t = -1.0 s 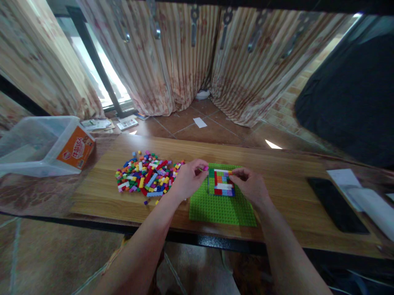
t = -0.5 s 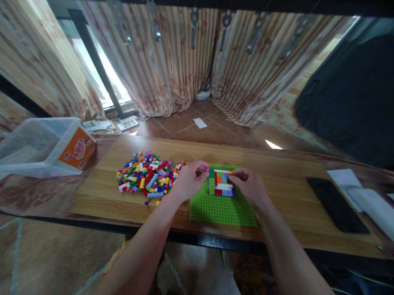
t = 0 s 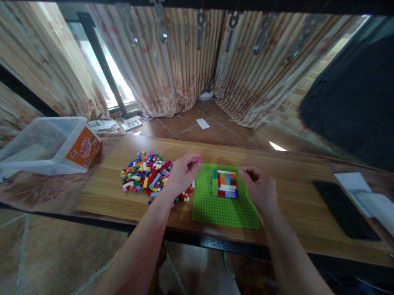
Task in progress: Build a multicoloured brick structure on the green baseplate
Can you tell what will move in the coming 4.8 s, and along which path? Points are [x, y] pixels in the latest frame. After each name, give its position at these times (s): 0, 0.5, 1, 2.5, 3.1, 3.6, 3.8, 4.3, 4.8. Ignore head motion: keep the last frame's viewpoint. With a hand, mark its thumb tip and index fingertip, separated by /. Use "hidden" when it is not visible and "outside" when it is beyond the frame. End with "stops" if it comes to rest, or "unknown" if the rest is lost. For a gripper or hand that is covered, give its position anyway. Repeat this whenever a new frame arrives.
small dark green brick: hidden hidden hidden [189, 178] [244, 168] [234, 181] stops
left hand: [201, 163]/[203, 159] [194, 164]/[196, 160] [186, 160]/[190, 162] [182, 159]/[186, 161] [187, 161]/[191, 163] [194, 163]/[197, 165] [194, 164]/[197, 165] [193, 164]/[196, 167] [198, 168]/[203, 171]
right hand: [240, 171]/[238, 172] [221, 177]/[217, 177] [194, 187]/[187, 184] [191, 181]/[189, 180] [245, 171]/[244, 166] [236, 183]/[233, 182] [235, 183]/[232, 182] [234, 182]/[233, 181] [232, 181]/[233, 181]

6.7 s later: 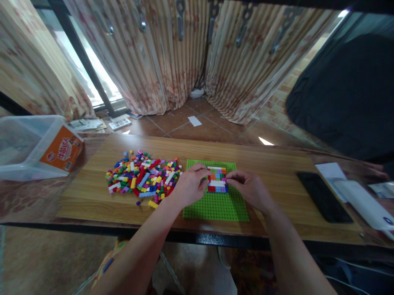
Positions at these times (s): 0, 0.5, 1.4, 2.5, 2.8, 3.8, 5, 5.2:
left hand: [207, 180]/[214, 177] [207, 180]/[214, 177] [201, 174]/[208, 171] [171, 168]/[179, 166] [172, 170]/[177, 170] [178, 184]/[180, 186] [210, 171]/[209, 173] [211, 171]/[210, 174]
right hand: [226, 180]/[224, 182] [225, 181]/[224, 180] [221, 176]/[224, 177] [226, 171]/[226, 178] [225, 172]/[225, 178] [224, 173]/[224, 177] [206, 179]/[206, 178] [206, 178]/[206, 180]

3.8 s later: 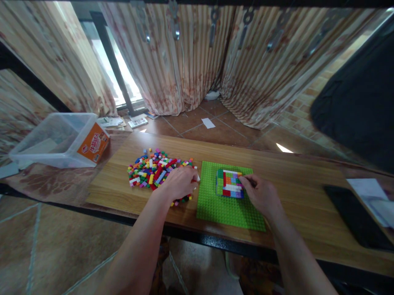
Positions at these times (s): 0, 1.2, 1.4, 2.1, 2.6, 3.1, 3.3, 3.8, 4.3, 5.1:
small red brick: hidden hidden hidden [221, 175] [224, 178] [246, 178] stops
left hand: [193, 183]/[195, 186] [228, 174]/[226, 176] [230, 174]/[227, 177] [223, 171]/[221, 176] [223, 173]/[224, 176] [220, 172]/[219, 175] stops
right hand: [240, 178]/[239, 182] [223, 181]/[223, 181] [223, 181]/[222, 183] [219, 185]/[217, 184] [224, 182]/[222, 176] [243, 183]/[243, 180] [241, 184]/[241, 180] [242, 184]/[241, 181] [243, 180]/[241, 181] [246, 178]/[244, 178]

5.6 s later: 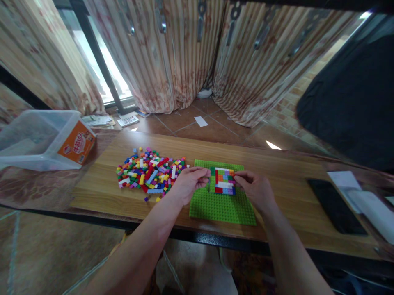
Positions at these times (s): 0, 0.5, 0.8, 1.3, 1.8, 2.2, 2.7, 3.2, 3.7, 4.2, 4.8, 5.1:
left hand: [211, 170]/[210, 174] [212, 171]/[211, 175] [213, 173]/[213, 177] [215, 174]/[214, 177] [214, 174]/[213, 177] [213, 173]/[213, 177] [224, 195]/[214, 171] [221, 194]/[213, 170] stops
right hand: [234, 177]/[232, 176] [234, 178]/[233, 179] [236, 178]/[234, 180] [234, 177]/[233, 180] [234, 179]/[233, 181] [237, 181]/[235, 181] [235, 192]/[231, 186] [235, 188]/[231, 187] [235, 188]/[231, 185] [237, 180]/[239, 174] [237, 181]/[236, 169] [235, 180]/[235, 180]

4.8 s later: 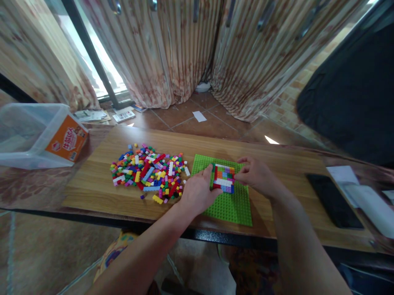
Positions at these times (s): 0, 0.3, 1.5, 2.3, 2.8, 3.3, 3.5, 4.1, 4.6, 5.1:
small orange brick: hidden hidden hidden hidden hidden hidden [202, 171] hidden hidden [239, 173]
left hand: [219, 190]/[211, 166] [219, 189]/[210, 166] [219, 190]/[210, 165] [219, 189]/[211, 165] [219, 189]/[211, 166] [207, 161]/[207, 163] [196, 153]/[209, 161] [202, 154]/[225, 160] [217, 197]/[220, 165] [218, 187]/[215, 159]
right hand: [236, 177]/[234, 165] [234, 176]/[233, 176] [234, 174]/[231, 176] [230, 176]/[234, 179] [229, 175]/[234, 180] [244, 165]/[245, 170] [238, 164]/[237, 168] [217, 172]/[213, 174] [233, 169]/[232, 168] [239, 175]/[237, 175]

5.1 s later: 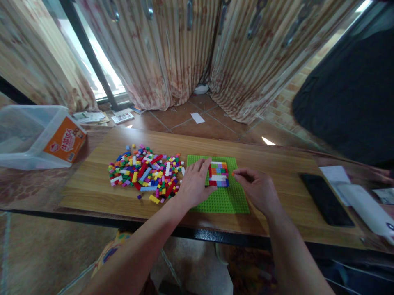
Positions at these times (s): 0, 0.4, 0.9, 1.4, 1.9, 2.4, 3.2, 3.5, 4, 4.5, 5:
long red brick: [157, 159] [157, 159] [157, 159] [157, 159] [157, 159] [158, 159] [160, 158] [189, 166] [217, 182] [223, 180] [218, 178]
left hand: [214, 187]/[211, 159] [214, 187]/[211, 161] [214, 187]/[211, 163] [214, 187]/[211, 162] [212, 187]/[211, 161] [177, 168]/[181, 161] [159, 162]/[160, 161] [190, 173]/[191, 171] [218, 179]/[216, 178] [206, 172]/[207, 173] [210, 179]/[208, 163]
right hand: [234, 175]/[232, 175] [227, 176]/[225, 176] [229, 174]/[228, 175] [226, 175]/[228, 176] [231, 169]/[229, 175] [218, 179]/[222, 165] [223, 175]/[226, 162] [236, 168]/[234, 163] [218, 186]/[213, 179] [228, 182]/[226, 182] [223, 179]/[225, 180]

